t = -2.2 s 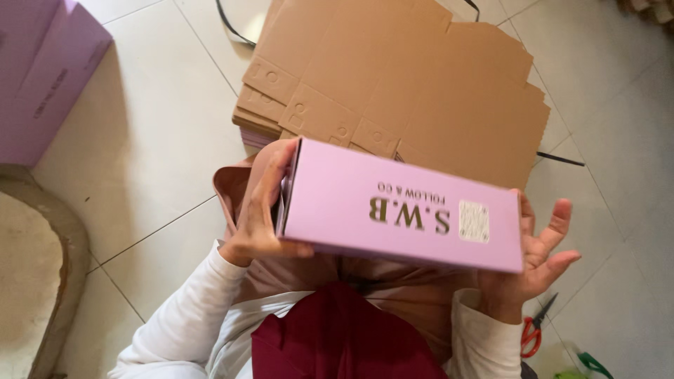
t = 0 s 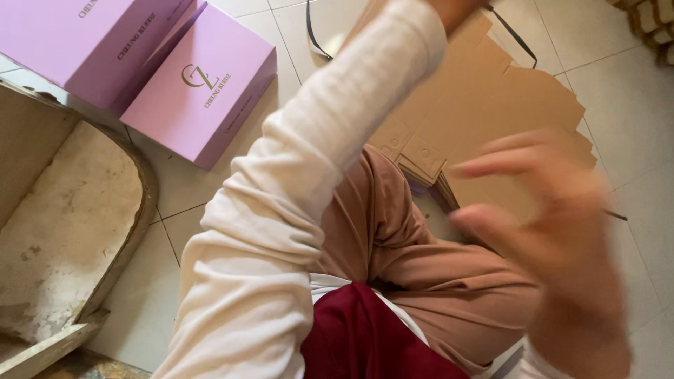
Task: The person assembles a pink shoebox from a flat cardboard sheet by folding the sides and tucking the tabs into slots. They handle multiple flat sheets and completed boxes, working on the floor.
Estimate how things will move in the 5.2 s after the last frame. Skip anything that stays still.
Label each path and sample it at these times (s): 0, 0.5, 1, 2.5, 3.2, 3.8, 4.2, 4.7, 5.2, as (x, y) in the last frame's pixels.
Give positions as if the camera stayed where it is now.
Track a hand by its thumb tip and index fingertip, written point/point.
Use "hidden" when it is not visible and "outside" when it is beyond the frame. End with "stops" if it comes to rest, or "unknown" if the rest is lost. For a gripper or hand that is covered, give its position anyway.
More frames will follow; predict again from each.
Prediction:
assembled pink shoebox: (79, 37) (79, 37) (106, 18) (202, 124) stops
brown and pink die-cut cardboard sheet: (463, 105) (463, 105) (463, 105) (463, 105) (464, 92) (458, 94) (455, 94) (462, 89) (468, 83)
right hand: (441, 215)/(469, 158) (291, 295)/(278, 271) (400, 227)/(403, 188) (437, 225)/(455, 180) (490, 216)/(488, 204) (478, 194)/(526, 176) (469, 190)/(511, 172) (449, 187)/(457, 166) (459, 181)/(468, 169)

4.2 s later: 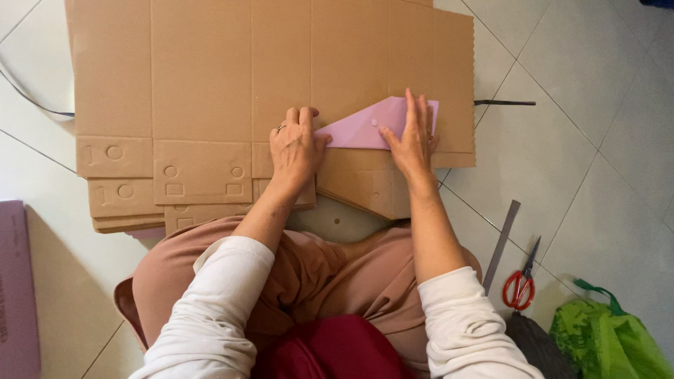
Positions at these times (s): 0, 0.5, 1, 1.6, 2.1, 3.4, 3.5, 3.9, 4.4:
brown and pink die-cut cardboard sheet: (279, 79) (278, 76) (269, 84) (250, 79) (258, 80) (332, 67) stops
left hand: (330, 136)/(316, 110) (330, 148)/(319, 110) (347, 144)/(347, 133) (336, 131)/(335, 124) (350, 135)/(348, 126) (326, 137)/(311, 128) (325, 133)/(308, 125) (325, 128)/(306, 104) (331, 133)/(317, 118)
right hand: (379, 131)/(410, 91) (356, 144)/(351, 119) (358, 145)/(359, 129) (374, 125)/(379, 120) (369, 132)/(383, 109) (352, 138)/(361, 137) (353, 136)/(364, 132) (350, 139)/(367, 113) (341, 136)/(348, 123)

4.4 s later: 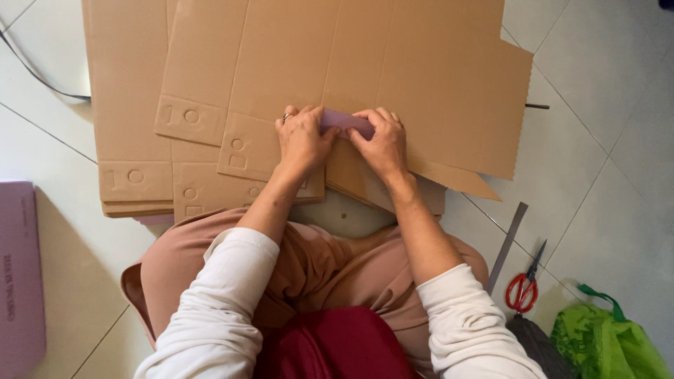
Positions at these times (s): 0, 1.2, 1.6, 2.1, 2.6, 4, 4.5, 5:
brown and pink die-cut cardboard sheet: (348, 63) (347, 75) (346, 76) (346, 76) (354, 66) (366, 55) stops
left hand: (340, 127)/(327, 112) (336, 160)/(343, 154) (333, 166)/(342, 156) (334, 166)/(341, 155) (340, 137)/(343, 120) (297, 127)/(287, 115) (302, 97)/(260, 49) (303, 103)/(251, 39)
right hand: (350, 131)/(357, 118) (354, 144)/(352, 127) (353, 157)/(352, 145) (356, 152)/(361, 144) (353, 189)/(342, 157) (352, 134)/(353, 111) (355, 150)/(355, 129) (354, 151)/(341, 121)

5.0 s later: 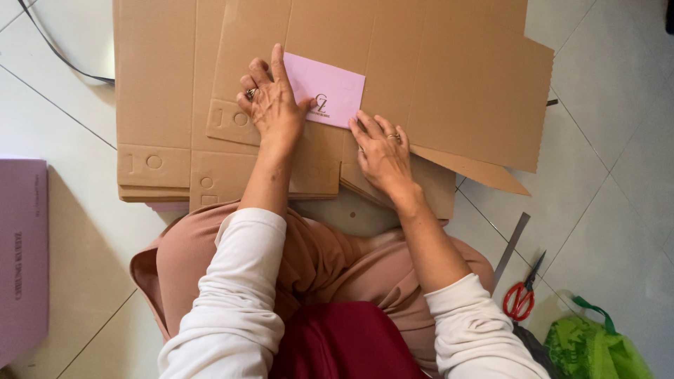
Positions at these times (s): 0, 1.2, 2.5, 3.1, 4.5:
brown and pink die-cut cardboard sheet: (383, 58) (396, 56) (414, 56) (412, 52) (348, 50)
left hand: (316, 101)/(272, 34) (324, 111)/(310, 94) (302, 150)/(316, 134) (300, 106)/(297, 76) (319, 136)/(338, 111)
right hand: (362, 152)/(352, 122) (379, 121)/(389, 124) (404, 136)/(407, 130) (399, 139)/(398, 135) (358, 144)/(360, 142)

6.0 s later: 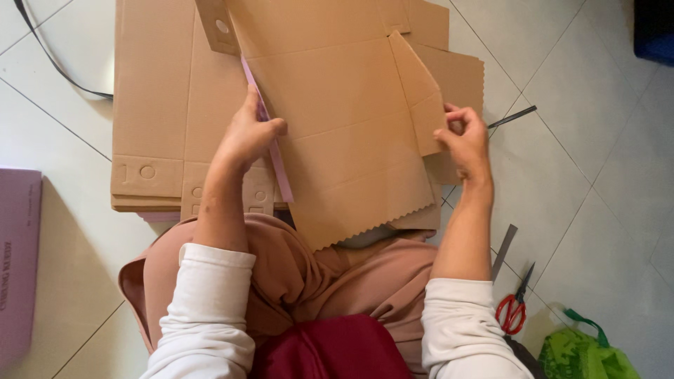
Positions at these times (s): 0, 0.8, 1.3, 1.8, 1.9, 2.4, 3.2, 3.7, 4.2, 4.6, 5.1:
brown and pink die-cut cardboard sheet: (326, 68) (318, 65) (320, 65) (360, 69) (362, 68) (374, 64) (350, 58) (357, 65) (358, 65) stops
left hand: (279, 127)/(260, 81) (335, 134)/(273, 88) (335, 135)/(276, 88) (253, 100)/(263, 52) (250, 103)/(274, 58) (257, 133)/(309, 111) (278, 106)/(271, 101) (257, 96)/(230, 81) (282, 82)/(256, 84) (294, 91)/(273, 99) (294, 85)/(288, 98)
right hand: (436, 130)/(445, 118) (388, 151)/(389, 134) (386, 151)/(388, 131) (507, 143)/(515, 129) (508, 143)/(513, 130) (493, 138)/(493, 123) (431, 156)/(425, 137) (406, 139)/(398, 158) (415, 136)/(405, 142) (425, 122)/(412, 128) (466, 134)/(447, 130)

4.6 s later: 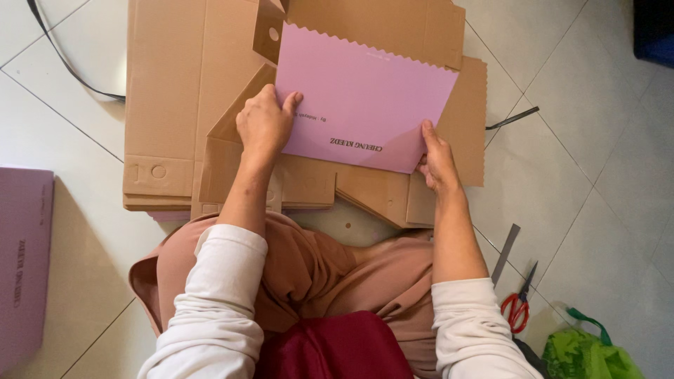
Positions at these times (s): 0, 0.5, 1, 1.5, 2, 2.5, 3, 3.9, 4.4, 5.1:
brown and pink die-cut cardboard sheet: (369, 68) (368, 68) (368, 72) (357, 79) (356, 76) (349, 100) (347, 101) (343, 92) (339, 91) (337, 84)
left hand: (299, 93)/(278, 101) (301, 86)/(294, 99) (292, 85)/(292, 99) (278, 127)/(253, 78) (287, 113)/(267, 73) (243, 182)/(264, 180) (288, 219)/(309, 202) (279, 219)/(312, 214) (311, 229)/(330, 215) (201, 103)/(200, 83)
right hand: (427, 123)/(414, 129) (468, 135)/(450, 131) (464, 127)/(436, 125) (412, 155)/(418, 145) (420, 173)/(411, 144) (435, 200)/(451, 198) (421, 203)/(442, 203) (485, 170)/(463, 156) (444, 156)/(443, 153) (426, 146)/(430, 144)

